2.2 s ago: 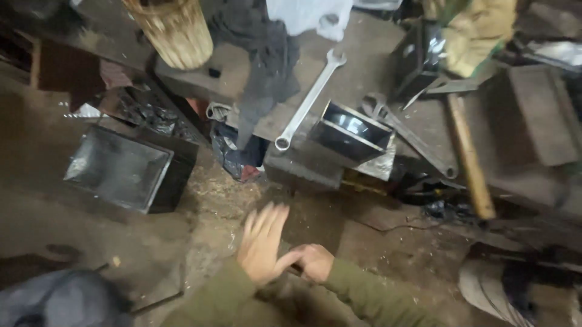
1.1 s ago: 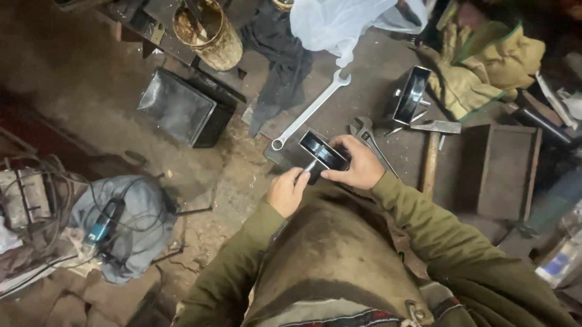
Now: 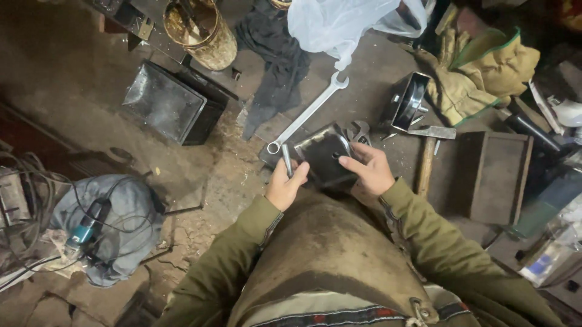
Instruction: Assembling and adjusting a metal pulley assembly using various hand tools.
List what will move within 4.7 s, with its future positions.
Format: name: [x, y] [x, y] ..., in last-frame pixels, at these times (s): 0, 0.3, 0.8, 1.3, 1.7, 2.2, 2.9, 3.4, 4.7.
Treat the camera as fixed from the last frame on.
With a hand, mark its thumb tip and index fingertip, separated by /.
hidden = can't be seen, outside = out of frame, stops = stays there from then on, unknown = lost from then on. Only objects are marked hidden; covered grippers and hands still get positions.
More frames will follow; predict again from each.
square metal pulley housing with wheel: [326, 158] [324, 160] [319, 166] [317, 170] [321, 174] [318, 172] [328, 175] [348, 188] [339, 158]
silver bolt: [286, 161] [285, 156] [279, 151] [278, 154] [281, 157] [282, 159] [296, 148] [313, 139] [347, 146]
left hand: [305, 166]/[300, 164] [312, 168]/[299, 159] [307, 167]/[289, 156] [301, 170]/[291, 162] [303, 174]/[290, 168] [303, 174]/[300, 159] [312, 169]/[300, 159] [322, 161]/[314, 142] [329, 175]/[347, 136]
right hand: [340, 161]/[339, 145] [347, 160]/[332, 150] [346, 149]/[327, 150] [347, 155]/[330, 158] [352, 157]/[334, 162] [348, 150]/[332, 154] [341, 194]/[338, 181] [358, 209]/[354, 193] [355, 172]/[346, 169]

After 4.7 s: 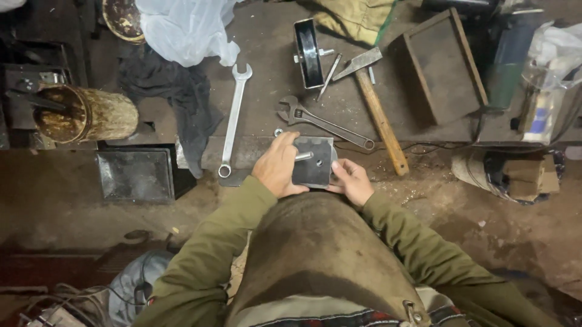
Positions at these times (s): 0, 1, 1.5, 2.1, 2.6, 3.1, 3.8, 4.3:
silver bolt: [303, 157] [302, 156] [314, 163] [352, 179] hidden hidden [327, 167] [325, 167]
left hand: [305, 189]/[295, 151] [304, 190]/[294, 150] [312, 171]/[305, 162] [302, 189]/[311, 128] [304, 188]/[313, 133] [309, 191]/[316, 134] stops
right hand: [336, 164]/[330, 163] [336, 164]/[331, 168] [350, 162]/[349, 153] [350, 187]/[352, 181] [333, 169]/[328, 160] [329, 170]/[326, 158] [330, 169]/[327, 155] [334, 175]/[326, 156]

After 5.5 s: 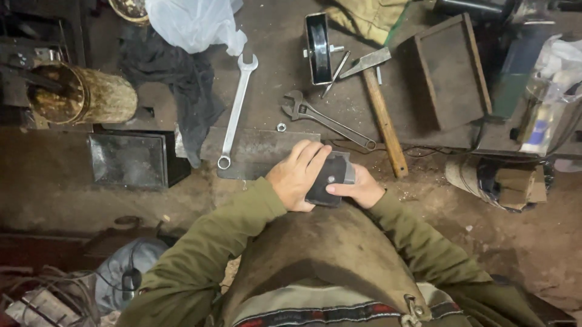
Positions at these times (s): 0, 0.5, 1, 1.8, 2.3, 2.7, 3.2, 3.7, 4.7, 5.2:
square metal pulley housing with wheel: [327, 178] [320, 173] [314, 166] [311, 157] [310, 157] [310, 156] [310, 156] [310, 157] stops
silver bolt: [331, 179] [325, 173] [321, 167] [318, 163] [316, 161] [317, 160] hidden hidden hidden hidden
small silver hex nut: [281, 127] [281, 127] hidden hidden [322, 166] [322, 166] hidden hidden hidden hidden
left hand: [310, 206]/[324, 148] [311, 199]/[309, 144] [284, 141]/[286, 133] [316, 173]/[320, 167] [322, 171]/[315, 163] [323, 170]/[311, 166] [317, 174]/[325, 162] [319, 175]/[324, 165] [338, 199]/[330, 169] [342, 197]/[326, 164]
right hand: [329, 192]/[325, 173] [329, 182]/[324, 176] [327, 174]/[322, 167] [322, 175]/[322, 165] [322, 173]/[320, 164] stops

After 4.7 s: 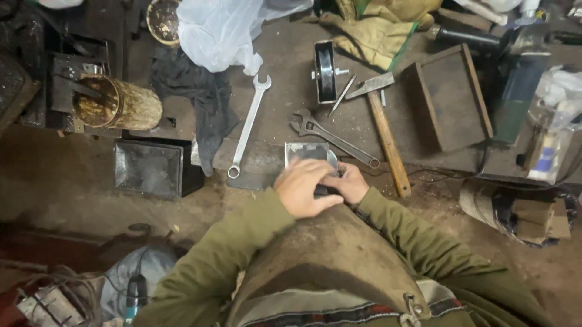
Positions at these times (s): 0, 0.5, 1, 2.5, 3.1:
square metal pulley housing with wheel: [310, 164] [308, 167] [309, 165] [223, 192] [185, 197]
silver bolt: hidden hidden [314, 168] [218, 189] [176, 196]
small silver hex nut: hidden hidden [314, 169] [218, 190] [177, 198]
dark adjustable wrench: [335, 140] [335, 140] [335, 140] [304, 137] [232, 102]
left hand: [333, 202]/[326, 172] [336, 199]/[322, 168] [324, 189]/[310, 165] [206, 195]/[218, 180] [166, 203]/[176, 184]
right hand: [320, 178]/[317, 170] [319, 177]/[315, 170] [317, 181]/[315, 175] [317, 151]/[329, 137] [229, 117]/[255, 117]

